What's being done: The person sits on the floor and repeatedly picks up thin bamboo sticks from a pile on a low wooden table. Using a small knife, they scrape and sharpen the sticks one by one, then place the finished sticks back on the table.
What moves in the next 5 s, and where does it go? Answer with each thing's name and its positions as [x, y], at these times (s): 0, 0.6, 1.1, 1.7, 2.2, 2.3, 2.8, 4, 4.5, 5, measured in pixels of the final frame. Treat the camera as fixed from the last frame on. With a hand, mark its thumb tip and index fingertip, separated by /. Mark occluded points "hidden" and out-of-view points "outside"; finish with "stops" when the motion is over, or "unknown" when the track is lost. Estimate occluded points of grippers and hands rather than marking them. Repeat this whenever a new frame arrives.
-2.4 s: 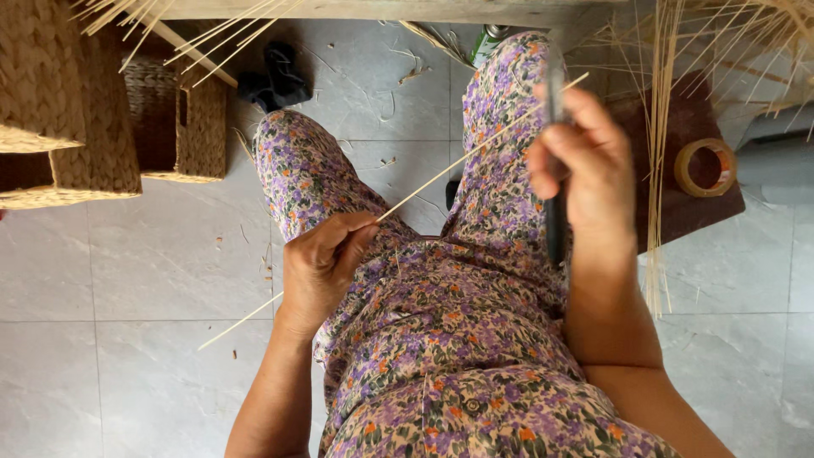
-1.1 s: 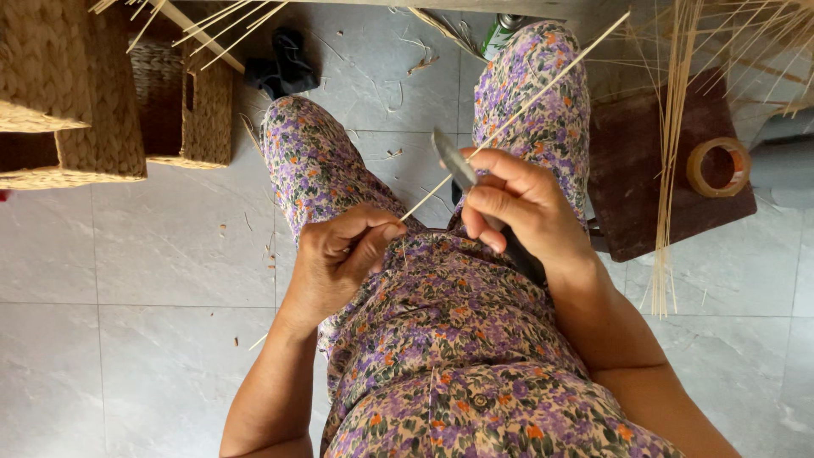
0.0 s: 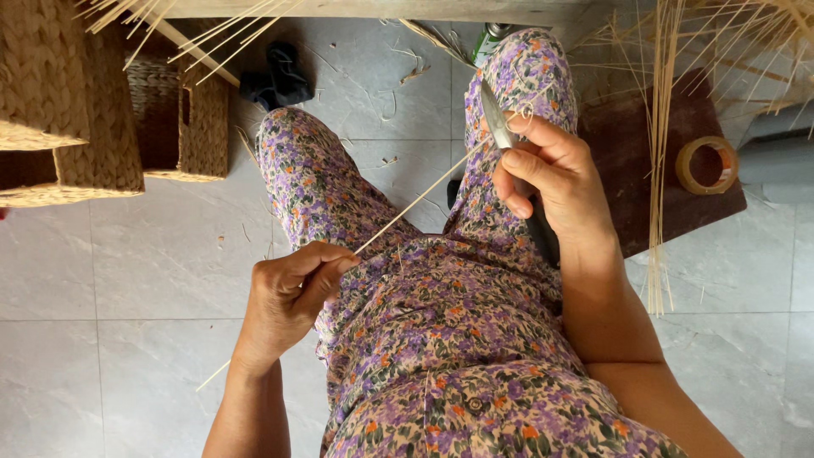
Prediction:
small knife with black handle: [518, 174] [542, 156] [432, 231] [467, 205] [530, 163] [472, 214] [445, 222] [470, 203] [482, 210] [439, 232]
thin bamboo stick: [375, 238] [299, 253] [413, 170] [421, 187] [386, 195] [405, 182] [421, 178] [430, 177] [440, 173] [422, 180]
left hand: [345, 262]/[352, 260] [283, 264]/[292, 264] [374, 219]/[384, 218] [374, 229]/[382, 230] [357, 228]/[366, 227] [373, 219]/[382, 216] [383, 219]/[392, 221] [376, 228]/[384, 232] [378, 228]/[385, 230] [384, 220]/[390, 221]
right hand: [513, 150]/[499, 121] [528, 125]/[510, 95] [413, 217]/[389, 181] [454, 193]/[434, 164] [512, 145]/[498, 102] [458, 195]/[438, 150] [433, 209]/[413, 185] [457, 189]/[437, 166] [470, 181]/[452, 142] [430, 213]/[410, 189]

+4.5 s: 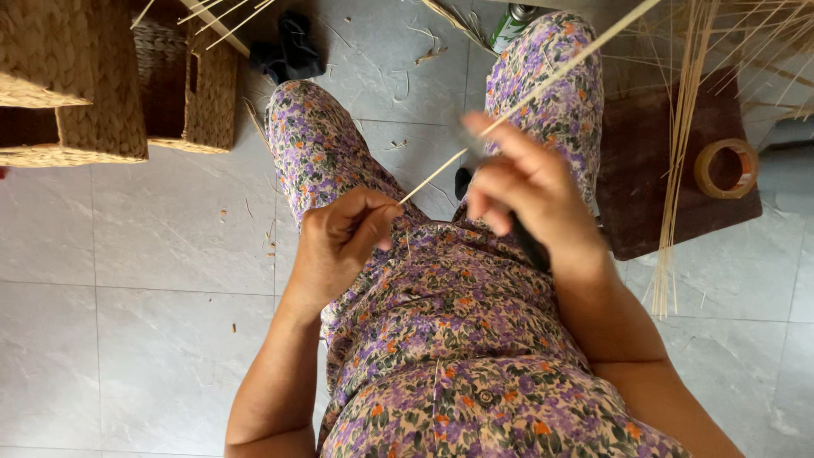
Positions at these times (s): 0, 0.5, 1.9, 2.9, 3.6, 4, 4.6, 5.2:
small knife with black handle: [499, 197] [452, 218] [535, 151] [509, 171] [515, 163] [455, 207] [499, 202] [481, 191]
thin bamboo stick: [458, 156] [438, 162] [459, 150] [456, 157] [450, 162] [432, 159] [449, 159] [439, 164]
left hand: [389, 210]/[396, 213] [396, 202]/[403, 203] [394, 200]/[399, 203] [397, 202]/[402, 205] [371, 219]/[368, 204] [408, 195]/[415, 187] [380, 216]/[389, 213] [372, 221]/[381, 218]
right hand: [489, 167]/[472, 124] [444, 198]/[424, 172] [517, 138]/[502, 106] [499, 147]/[479, 122] [503, 143]/[487, 118] [441, 188]/[421, 164] [478, 168]/[462, 126] [466, 174]/[447, 147]

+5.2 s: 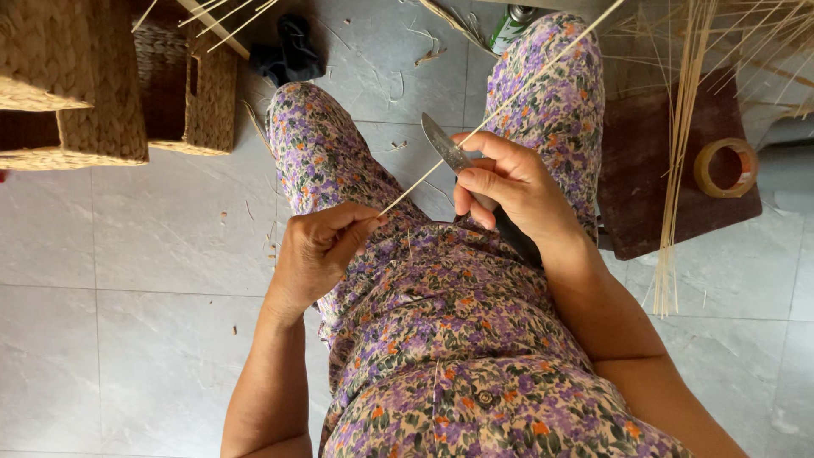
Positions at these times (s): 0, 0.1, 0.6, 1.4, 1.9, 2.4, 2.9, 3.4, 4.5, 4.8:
small knife with black handle: [481, 191] [480, 191] [460, 211] [568, 127] [486, 134] [476, 131] [465, 124] [464, 128] [487, 146] [471, 168]
thin bamboo stick: [439, 164] [441, 163] [426, 170] [323, 135] outside hidden hidden hidden hidden hidden
thin bamboo stick: hidden hidden hidden hidden hidden hidden hidden outside [418, 48] [457, 105]
left hand: [372, 222]/[381, 218] [373, 222]/[381, 217] [374, 215]/[381, 214] [283, 201]/[290, 194] [250, 35]/[245, 26] outside outside outside [386, 90]/[390, 87] [403, 158]/[407, 153]
right hand: [465, 174]/[447, 148] [468, 174]/[449, 149] [448, 194]/[428, 153] [576, 78]/[570, 54] [472, 96]/[455, 83] [457, 98]/[441, 90] [446, 94]/[428, 91] [444, 98]/[426, 93] [475, 122]/[461, 82] [456, 146]/[446, 111]

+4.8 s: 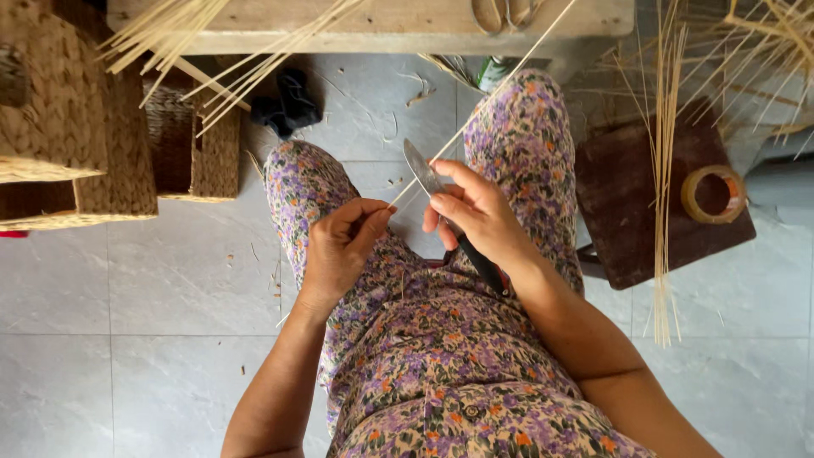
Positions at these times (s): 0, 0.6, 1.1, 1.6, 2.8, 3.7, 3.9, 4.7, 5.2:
small knife with black handle: [450, 219] [489, 216] [552, 178] [466, 225] [440, 251] [601, 174] [584, 182] [508, 211] [521, 223]
thin bamboo stick: [432, 162] [287, 185] [207, 193] [237, 205] [409, 207] [346, 230] [353, 209] [404, 219] [342, 226]
left hand: [384, 213]/[388, 207] [291, 206]/[302, 204] [218, 215]/[226, 209] [237, 234]/[246, 227] [382, 244]/[386, 239] [294, 285]/[300, 280] [310, 270]/[316, 264] [339, 269]/[343, 265] [321, 259]/[326, 251]
right hand: [434, 200]/[423, 166] [483, 196]/[458, 168] [552, 151]/[550, 111] [443, 197]/[441, 185] [423, 237]/[405, 208] [607, 134]/[604, 103] [579, 157]/[572, 122] [497, 189]/[487, 158] [507, 192]/[497, 152]

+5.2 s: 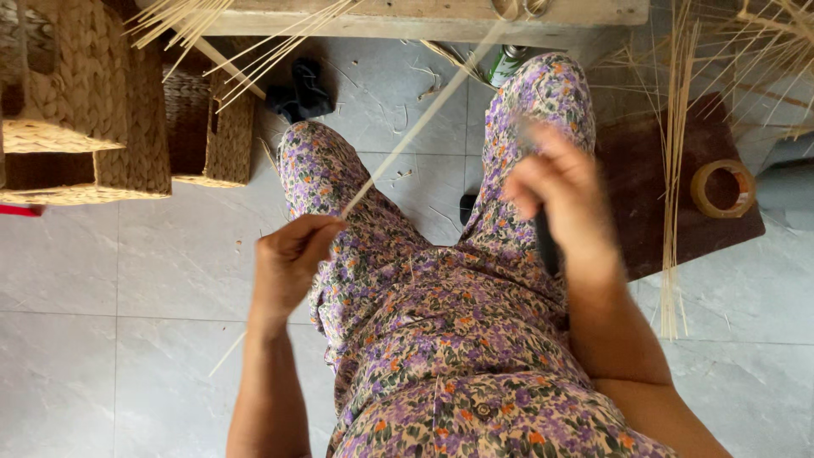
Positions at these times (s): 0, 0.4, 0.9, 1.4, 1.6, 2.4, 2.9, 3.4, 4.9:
small knife with black handle: [537, 197] [485, 208] [581, 160] [494, 200] [556, 169] [443, 236] [470, 200] [455, 217] [444, 233]
thin bamboo stick: [359, 196] [435, 180] [365, 181] [408, 192] [332, 213] [297, 166] [450, 150] [438, 166] [415, 189]
left hand: [336, 227]/[342, 220] [374, 226]/[379, 226] [323, 229]/[328, 228] [362, 227]/[366, 228] [316, 226]/[324, 221] [281, 176]/[288, 168] [392, 215]/[393, 200] [408, 202]/[413, 199] [387, 220]/[399, 219]
right hand: [524, 165]/[515, 126] [469, 186]/[452, 162] [573, 132]/[567, 103] [478, 173]/[465, 148] [554, 133]/[547, 107] [429, 228]/[405, 178] [457, 183]/[443, 144] [440, 202]/[425, 166] [434, 218]/[414, 179]

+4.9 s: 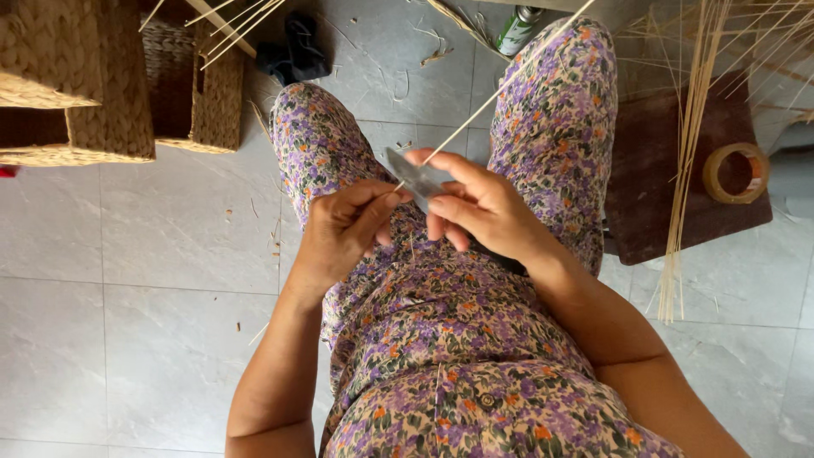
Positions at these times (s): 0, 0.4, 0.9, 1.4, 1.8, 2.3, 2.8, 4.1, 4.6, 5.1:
small knife with black handle: [452, 214] [464, 198] [512, 168] [566, 144] [595, 130] [439, 219] [471, 196] [500, 175] [541, 140] [451, 196]
thin bamboo stick: [422, 164] [423, 176] [434, 170] [385, 201] [315, 187] [410, 178] [410, 185] [352, 240] [322, 249] [349, 223]
left hand: [391, 197]/[403, 197] [399, 203]/[412, 205] [360, 227]/[376, 230] [319, 245]/[334, 249] [287, 233]/[305, 236] [379, 211]/[394, 218] [362, 230]/[376, 237] [360, 233]/[366, 235] [319, 245]/[328, 245] [353, 219]/[359, 224]
right hand: [442, 197]/[422, 154] [451, 183]/[433, 156] [503, 146]/[484, 123] [562, 117]/[549, 90] [591, 99]/[585, 63] [419, 203]/[397, 178] [458, 177]/[440, 157] [490, 150]/[470, 128] [524, 109]/[508, 84] [433, 173]/[412, 144]

